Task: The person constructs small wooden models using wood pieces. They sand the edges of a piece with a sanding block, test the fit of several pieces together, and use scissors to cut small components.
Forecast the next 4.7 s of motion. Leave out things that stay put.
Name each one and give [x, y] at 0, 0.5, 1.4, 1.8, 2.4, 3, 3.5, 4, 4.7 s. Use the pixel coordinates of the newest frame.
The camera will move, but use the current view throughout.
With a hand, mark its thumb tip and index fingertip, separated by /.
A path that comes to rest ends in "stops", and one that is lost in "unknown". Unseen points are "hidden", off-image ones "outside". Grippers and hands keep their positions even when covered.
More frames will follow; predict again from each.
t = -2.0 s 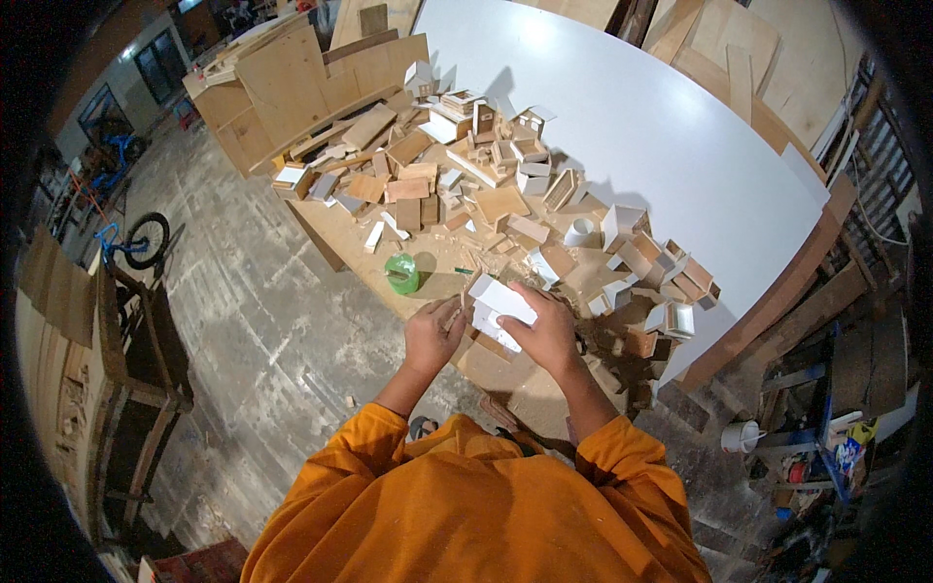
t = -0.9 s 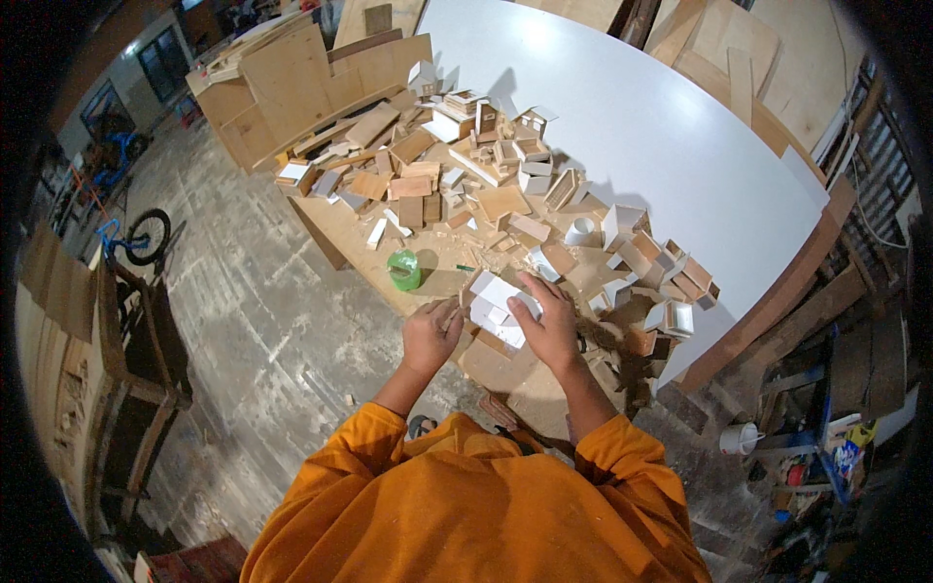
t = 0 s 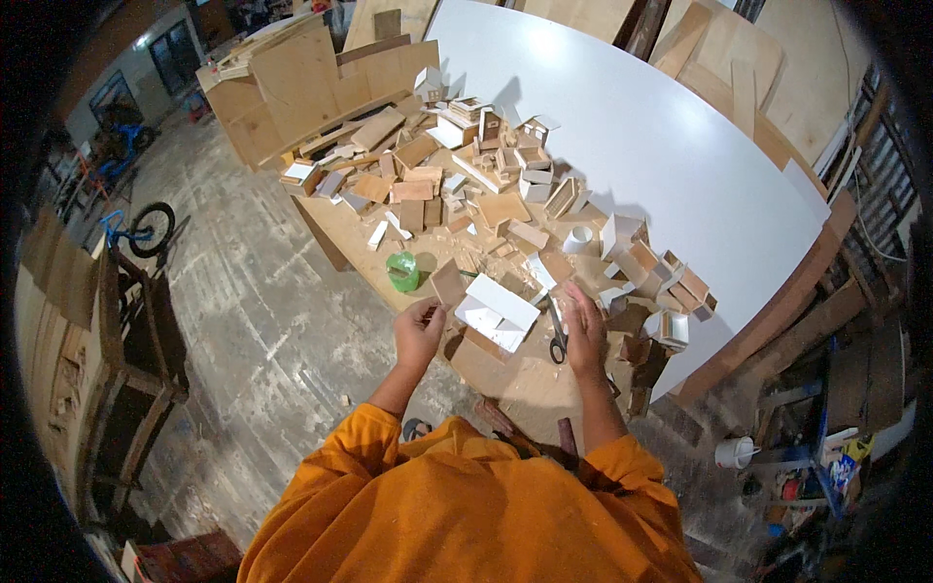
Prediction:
small plain plywood panel: [448, 283] [381, 295] [392, 189] [395, 190] [393, 191] [397, 193] stops
left hand: [441, 309]/[439, 304] [379, 318]/[381, 315] [379, 205]/[381, 203] [382, 205]/[382, 195] [384, 209]/[384, 194] [388, 210]/[388, 196] stops
right hand: [568, 303]/[569, 286] [625, 353]/[619, 343] [413, 253]/[417, 247] [416, 230]/[441, 218] [457, 220]/[466, 213] [427, 240]/[441, 241] [449, 241]/[456, 244] [422, 213]/[437, 199] [401, 230]/[402, 232]

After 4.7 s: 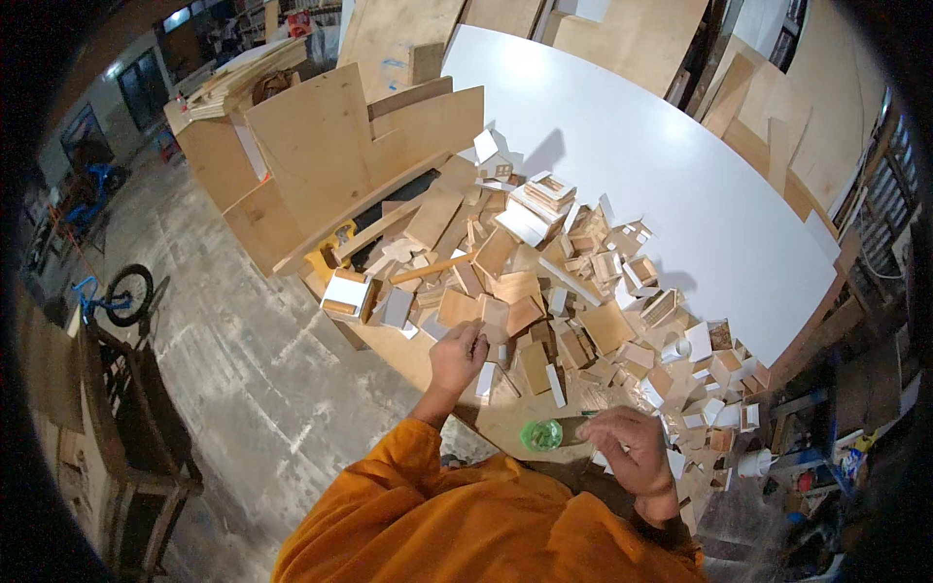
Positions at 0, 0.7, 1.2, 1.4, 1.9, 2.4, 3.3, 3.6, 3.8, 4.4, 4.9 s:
small plain plywood panel: [494, 321] [494, 321] [435, 377] [420, 367] [427, 352] [434, 335] [585, 443] [590, 441] [595, 441] [600, 431] [602, 433]
layered wooden block with gray face: [397, 306] [397, 306] [397, 306] [397, 306] [409, 311] [453, 323] stops
left hand: [481, 337]/[480, 324] [478, 350]/[479, 339] [417, 389]/[428, 374] [410, 370]/[417, 357] [399, 371]/[404, 365] [431, 348]/[444, 334] [576, 467]/[595, 427] [583, 462]/[597, 432] [590, 463]/[602, 433] [594, 455]/[609, 423] [594, 455]/[608, 427]
right hand: [592, 434]/[587, 431] [571, 439]/[583, 433] [445, 350]/[448, 305] [461, 341]/[478, 297] [409, 330]/[422, 297] [417, 367]/[442, 319] [601, 474]/[621, 460] [662, 510]/[676, 499] [671, 517]/[681, 509] stops

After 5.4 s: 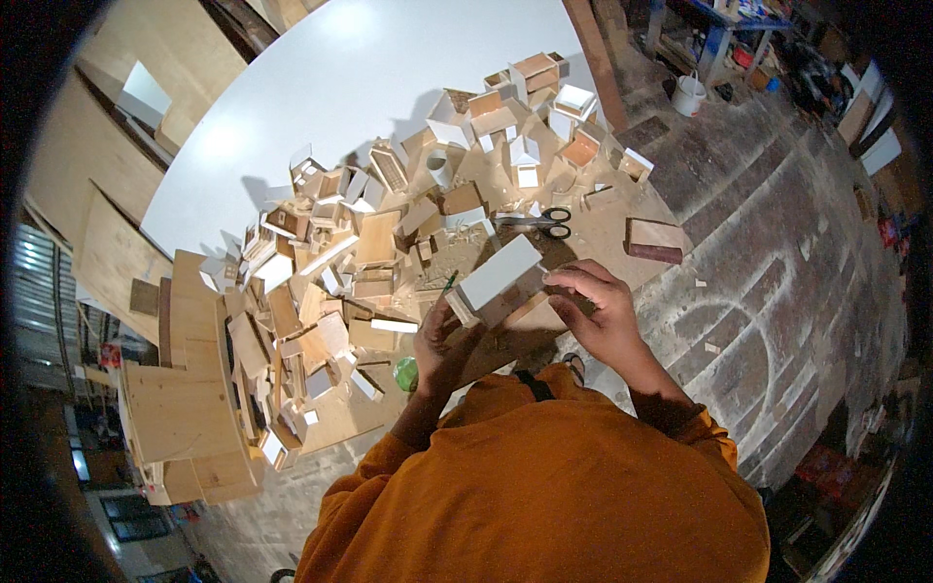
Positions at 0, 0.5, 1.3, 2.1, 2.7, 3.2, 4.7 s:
right hand: [554, 300]/[553, 279] [511, 305]/[489, 250] [509, 294]/[482, 263] [507, 293]/[481, 262] [503, 287]/[484, 256] [504, 269]/[488, 259] [500, 268]/[489, 248]

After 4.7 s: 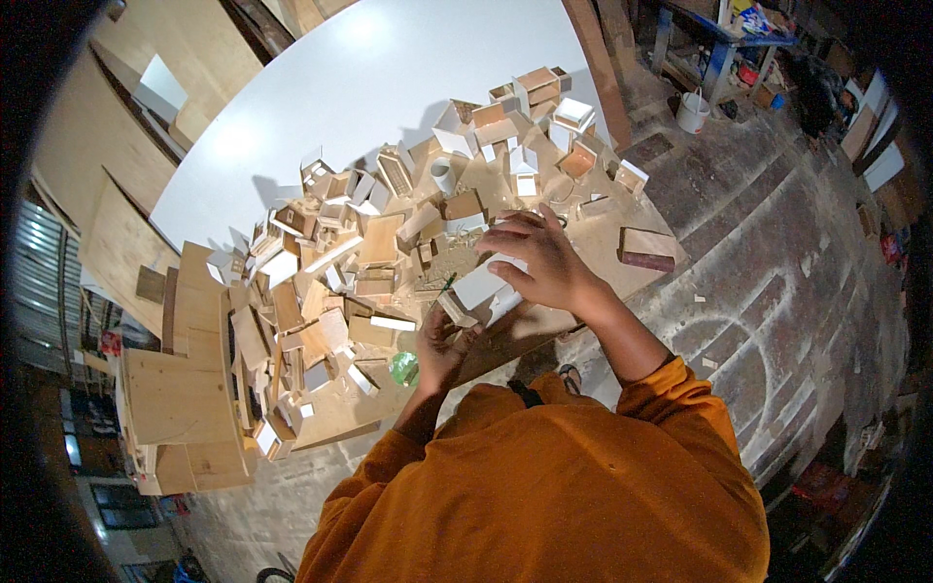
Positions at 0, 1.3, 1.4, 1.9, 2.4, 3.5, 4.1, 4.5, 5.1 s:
small plain plywood panel: [456, 309] [389, 370] [381, 385] [324, 424] [300, 397] [286, 392] [294, 418] [305, 441] [437, 442]
layered wooden block with gray face: [316, 375] [316, 375] [316, 375] [321, 376] [300, 372] [280, 388] [290, 418] [298, 445] [442, 445]
left hand: [476, 328]/[456, 296] [403, 389]/[387, 356] [397, 403]/[381, 375] [332, 432]/[331, 416] [303, 407]/[307, 390] [285, 394]/[297, 382] [299, 430]/[304, 403] [313, 459]/[314, 424] [413, 453]/[467, 422]
right hand: [495, 268]/[486, 249] [438, 381]/[426, 375] [415, 399]/[405, 393] [340, 382]/[325, 362] [300, 359]/[312, 368] [289, 393]/[293, 376] [321, 437]/[281, 393] [336, 461]/[282, 420] [459, 471]/[434, 407]

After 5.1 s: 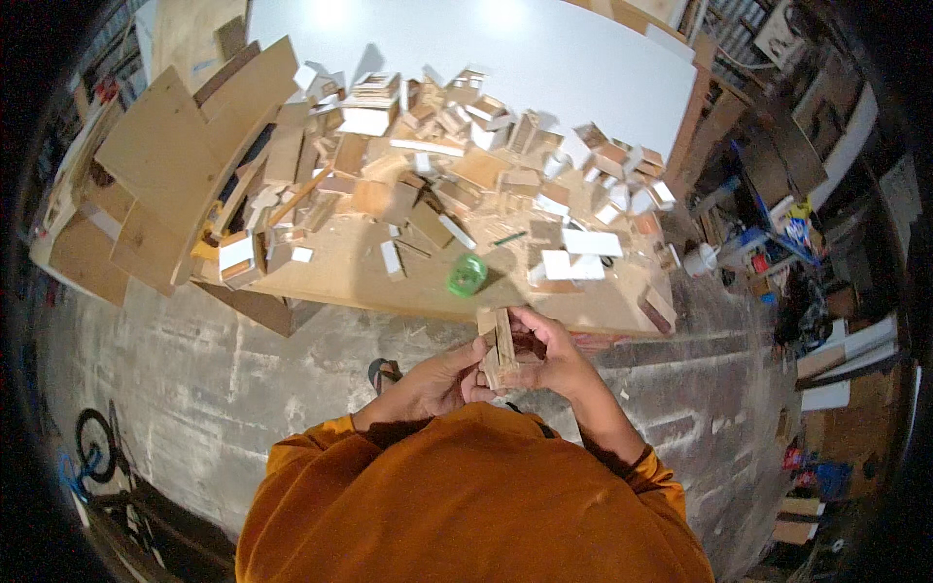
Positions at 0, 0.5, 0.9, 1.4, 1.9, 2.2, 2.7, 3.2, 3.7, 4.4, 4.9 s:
small plain plywood panel: [488, 343] [548, 376] [496, 361] [398, 258] [393, 250] stops
layered wooden block with gray face: [506, 343] [577, 381] [539, 362] [481, 338] [465, 277] [466, 278] [533, 318] [596, 328] [586, 332] [583, 337] [588, 352]
left hand: [475, 338]/[511, 342] [557, 369]/[573, 361] [504, 359]/[507, 345] [419, 270]/[394, 239] [458, 310]/[471, 301] [448, 311]/[469, 312] [522, 315]/[525, 327] [577, 342]/[587, 326] [578, 350]/[576, 322] [575, 339]/[576, 338] [575, 349]/[575, 349]
right hand: [504, 377]/[499, 311] [558, 414]/[576, 359] [539, 383]/[550, 353] [500, 335]/[496, 319] [471, 293]/[477, 256] [572, 385]/[538, 354] [703, 319]/[692, 317] [594, 263]/[589, 247] [597, 251]/[594, 240] [603, 326]/[602, 322] [604, 338]/[602, 338]

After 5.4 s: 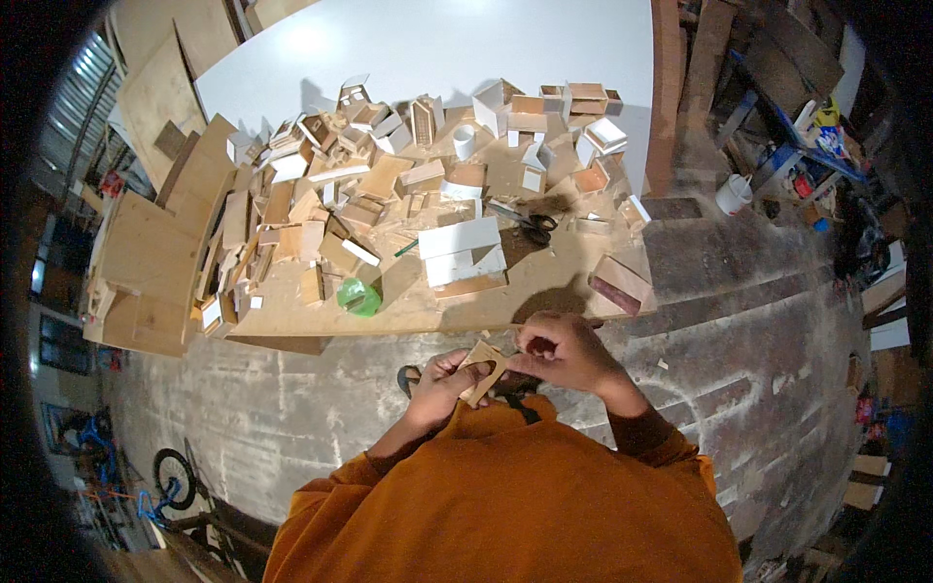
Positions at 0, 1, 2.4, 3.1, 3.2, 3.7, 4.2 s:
layered wooden block with gray face: [483, 370] [484, 383] [434, 360] [426, 385] [419, 380] [418, 377] [446, 382]
black-handled scissors: [528, 223] [528, 223] [521, 219] [527, 223] [526, 225] [550, 228] [517, 358]
left hand: [483, 367]/[495, 362] [492, 391]/[498, 385] [429, 352]/[431, 322] [416, 357]/[425, 355] [409, 353]/[420, 347] [400, 361]/[410, 341] [432, 356]/[450, 344]
right hand: [511, 359]/[534, 349] [502, 378]/[525, 368] [532, 234]/[527, 215] [541, 238]/[549, 223] [543, 236]/[549, 221] [556, 236]/[552, 221] [540, 390]/[531, 356]

